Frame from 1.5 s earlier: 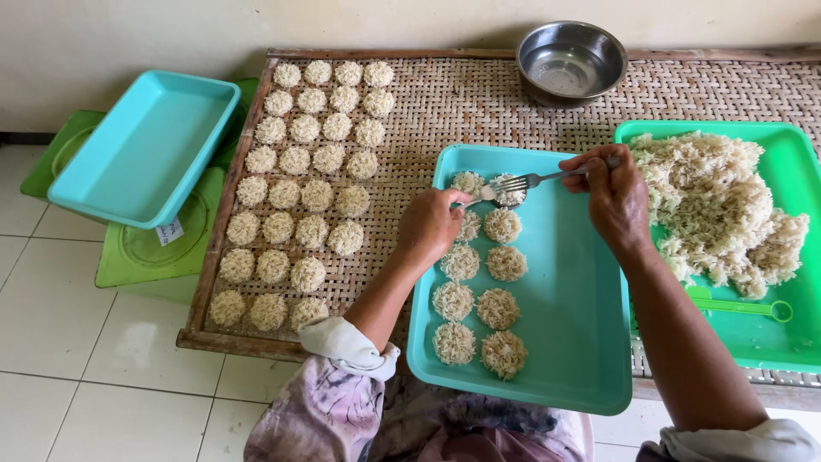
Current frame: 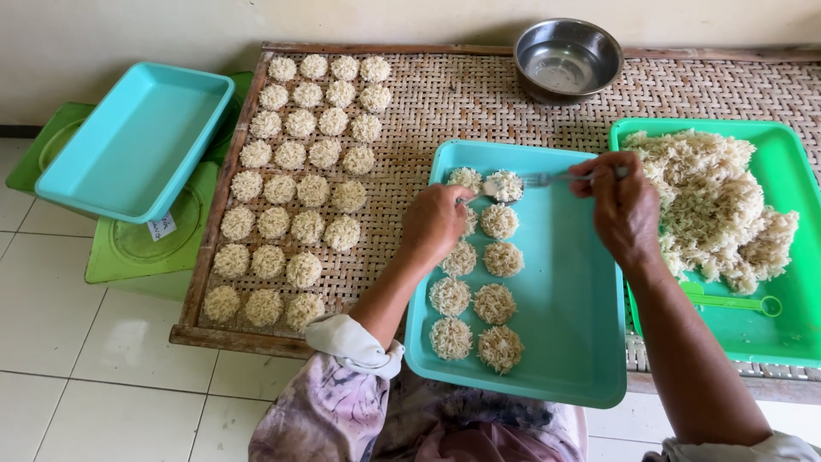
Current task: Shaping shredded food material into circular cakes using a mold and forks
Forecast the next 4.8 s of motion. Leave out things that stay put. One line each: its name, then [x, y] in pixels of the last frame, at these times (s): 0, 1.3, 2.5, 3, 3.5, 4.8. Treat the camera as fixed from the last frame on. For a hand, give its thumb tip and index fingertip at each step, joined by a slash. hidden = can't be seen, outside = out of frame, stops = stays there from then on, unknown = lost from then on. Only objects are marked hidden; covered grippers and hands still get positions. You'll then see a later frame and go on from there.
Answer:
metal fork: [564, 177] [539, 172] [547, 178] [544, 175] [548, 174] [560, 164]
right hand: [600, 166]/[586, 171] [565, 153]/[551, 159] [579, 158]/[566, 163] [572, 162]/[560, 166] [578, 160]/[565, 165] [606, 146]/[595, 149]

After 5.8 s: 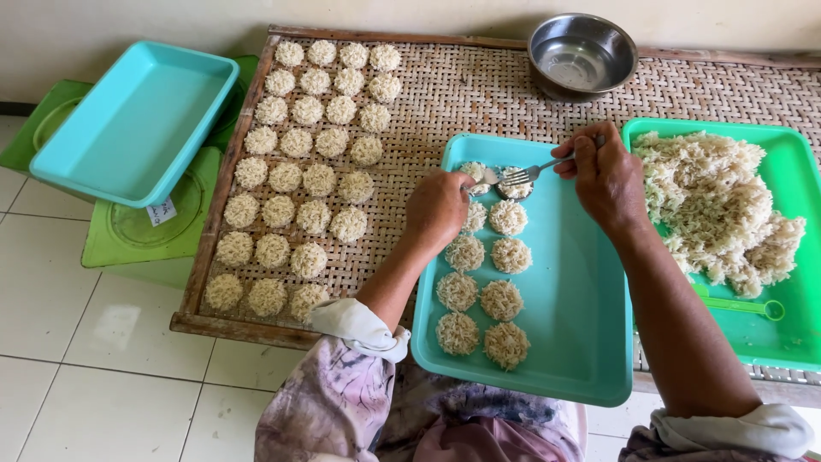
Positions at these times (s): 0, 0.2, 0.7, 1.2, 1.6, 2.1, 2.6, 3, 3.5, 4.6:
metal fork: [552, 164] [565, 166] [560, 170] [557, 164] [556, 170] [568, 164] [564, 159] [565, 159] [538, 152] [526, 161]
metal fork: [471, 186] [471, 191] [466, 194] [471, 193] [476, 192] [473, 186] [475, 183] [492, 188] [437, 183] [443, 191]
left hand: [460, 191]/[469, 183] [463, 196]/[473, 188] [455, 201]/[464, 193] [463, 201]/[472, 192] [466, 200]/[475, 193] [464, 193]/[473, 185] [465, 188]/[474, 180] [482, 194]/[493, 185] [427, 191]/[435, 180] [433, 199]/[441, 187]
right hand: [581, 139]/[569, 147] [600, 143]/[586, 151] [596, 151]/[583, 157] [591, 148]/[578, 154] [590, 155]/[579, 161] [604, 151]/[589, 156] [590, 142]/[579, 148] [592, 148]/[582, 153] [573, 135]/[560, 139] [566, 139]/[550, 147]

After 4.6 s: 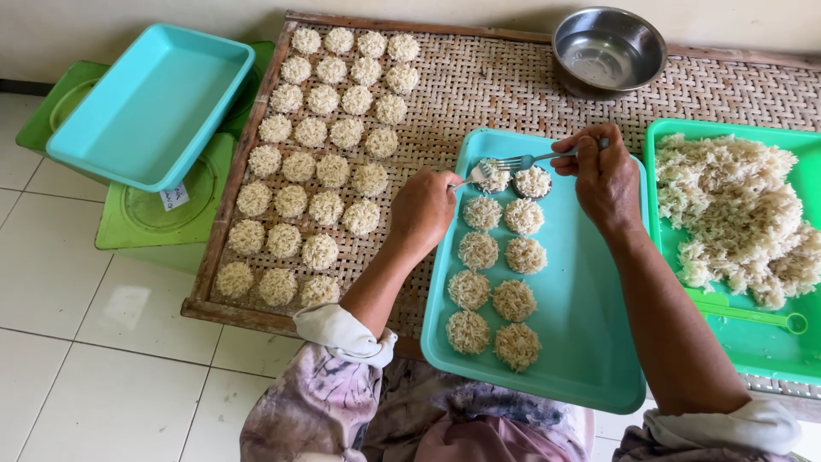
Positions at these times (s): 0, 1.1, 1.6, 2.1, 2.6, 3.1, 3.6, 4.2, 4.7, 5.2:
metal fork: [545, 157] [516, 163] [522, 167] [532, 156] [525, 146] [540, 151] [549, 166] [531, 159] [524, 164] [530, 150]
metal fork: [458, 185] [441, 191] [451, 190] [456, 188] [461, 182] [463, 182] [460, 190] [450, 190] stops
left hand: [448, 193]/[456, 181] [431, 195]/[439, 188] [443, 197]/[451, 189] [445, 195]/[454, 188] [451, 188]/[456, 183] [451, 188]/[460, 182] [447, 197]/[457, 189] [439, 194]/[448, 186] stops
right hand: [589, 135]/[572, 143] [545, 146]/[534, 150] [552, 150]/[542, 156] [566, 140]/[552, 145] [554, 134]/[541, 137] [576, 133]/[563, 139] [589, 152]/[575, 160] [565, 144]/[552, 149] [556, 150]/[545, 155] [570, 132]/[552, 135]

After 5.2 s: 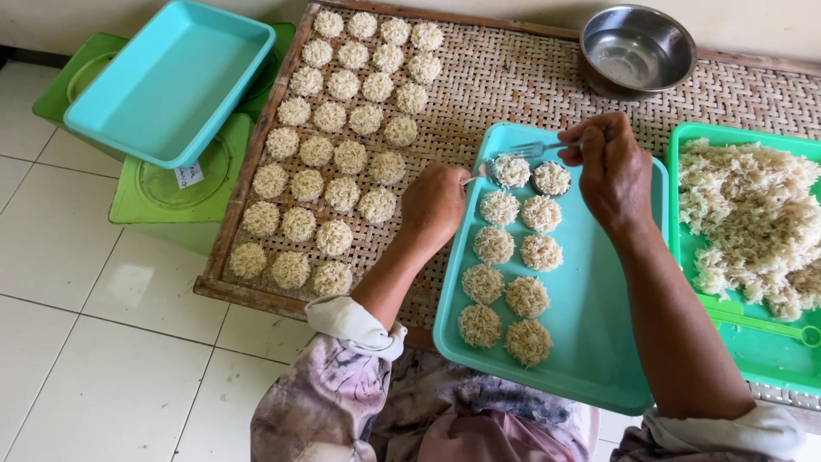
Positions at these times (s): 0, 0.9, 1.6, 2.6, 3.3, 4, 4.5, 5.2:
metal fork: [555, 146] [565, 151] [592, 163] [394, 250] [381, 258] [387, 260] [441, 269] [467, 264]
metal fork: [467, 181] [487, 185] [504, 184] [411, 230] [402, 242] [408, 242] [464, 264] [488, 256]
metal ring mold: [511, 172] [511, 172] [511, 172] [511, 172] [504, 171] [516, 168] [581, 325] [567, 342]
left hand: [456, 186]/[464, 179] [475, 193]/[483, 183] [495, 185]/[503, 181] [398, 258]/[409, 253] [385, 263]/[403, 261] [388, 267]/[405, 262] [453, 278]/[464, 276] [477, 269]/[487, 267]
right hand: [598, 130]/[579, 132] [598, 132]/[586, 138] [618, 143]/[605, 151] [520, 174]/[518, 154] [480, 180]/[504, 151] [524, 151]/[518, 150] [592, 307]/[585, 298] [583, 324]/[583, 318]

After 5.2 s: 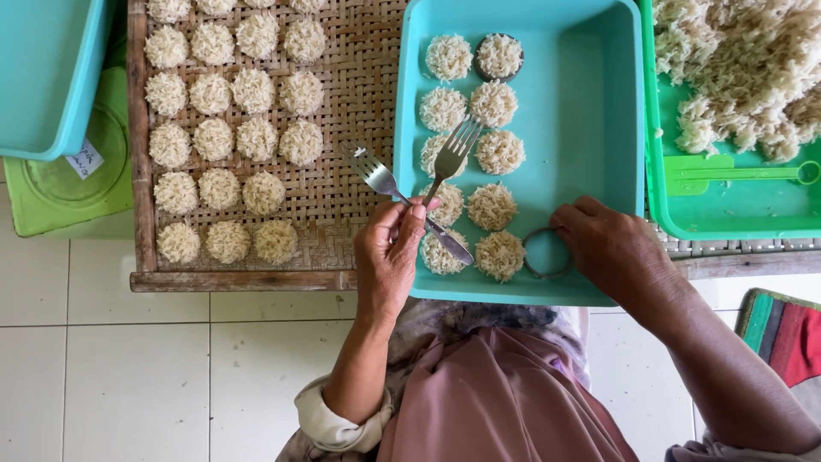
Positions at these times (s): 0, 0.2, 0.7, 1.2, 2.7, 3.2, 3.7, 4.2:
metal fork: [434, 189] [431, 191] [435, 194] [430, 197] [429, 191] [427, 187] [426, 189] [432, 206]
metal ring mold: [499, 58] [499, 58] [499, 58] [499, 58] [524, 31] [555, 180] [544, 204] [544, 204]
left hand: [423, 210]/[436, 201] [423, 213]/[435, 203] [419, 214]/[429, 206] [414, 215]/[424, 208] [410, 215]/[423, 206] [416, 211]/[428, 203] [414, 211]/[428, 203] [417, 229]/[427, 223]
right hand: [563, 231]/[563, 223] [551, 235]/[539, 228] [505, 248]/[509, 245] [535, 158]/[525, 171] [530, 13]/[524, 3] [560, 154]/[559, 151] [563, 168]/[567, 153] outside

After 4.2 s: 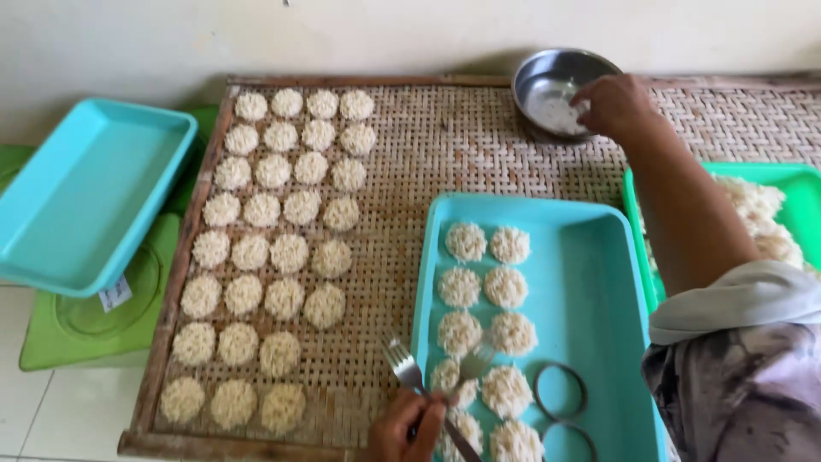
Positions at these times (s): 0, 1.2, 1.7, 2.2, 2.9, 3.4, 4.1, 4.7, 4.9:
metal fork: [427, 399] [431, 395] outside outside outside outside outside [677, 434] [638, 427]
metal fork: [457, 388] [441, 378] outside outside outside outside outside [693, 416] [651, 405]
green plastic spatula: [755, 375] [755, 375] [808, 372] [776, 377] outside outside outside [815, 364] [815, 364]
pile of shredded food: [754, 221] [754, 221] [754, 221] [754, 221] [754, 221] [748, 231] [743, 240] stops
left hand: [442, 412]/[451, 405] [436, 402]/[444, 401] outside outside outside outside outside [700, 454]/[696, 411] [656, 443]/[658, 399]
right hand: [582, 118]/[575, 106] [663, 121]/[634, 114] outside outside outside outside outside outside [800, 232]/[812, 210]

